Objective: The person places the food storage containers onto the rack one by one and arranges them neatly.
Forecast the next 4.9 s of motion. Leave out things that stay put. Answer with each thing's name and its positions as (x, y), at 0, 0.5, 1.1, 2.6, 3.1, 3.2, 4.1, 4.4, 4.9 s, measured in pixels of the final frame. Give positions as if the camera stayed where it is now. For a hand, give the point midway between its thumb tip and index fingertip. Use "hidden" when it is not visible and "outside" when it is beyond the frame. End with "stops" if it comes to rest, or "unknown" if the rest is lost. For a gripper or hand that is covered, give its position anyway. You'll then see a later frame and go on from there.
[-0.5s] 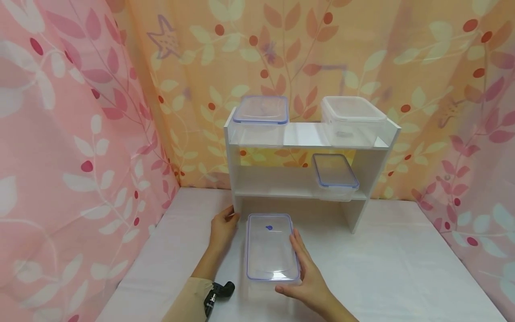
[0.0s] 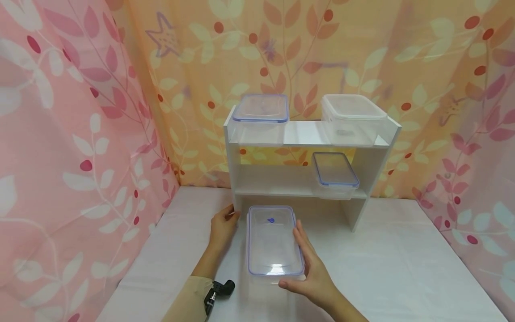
clear rectangular food container with blue-rimmed lid and blue valve: (274, 245) (275, 238) (275, 224) (266, 188) (265, 183) (265, 182) (263, 174) stops
right hand: (286, 257) (287, 250) (288, 235) (278, 193) (276, 186) (276, 184) (273, 175) stops

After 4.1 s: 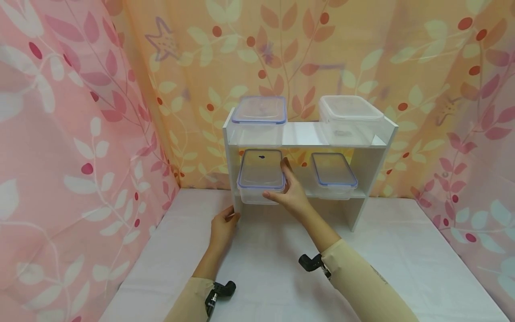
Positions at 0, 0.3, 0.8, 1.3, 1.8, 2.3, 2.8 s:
right hand: (272, 175) (271, 174) (271, 175) (269, 174) (273, 179) (280, 186) (289, 196)

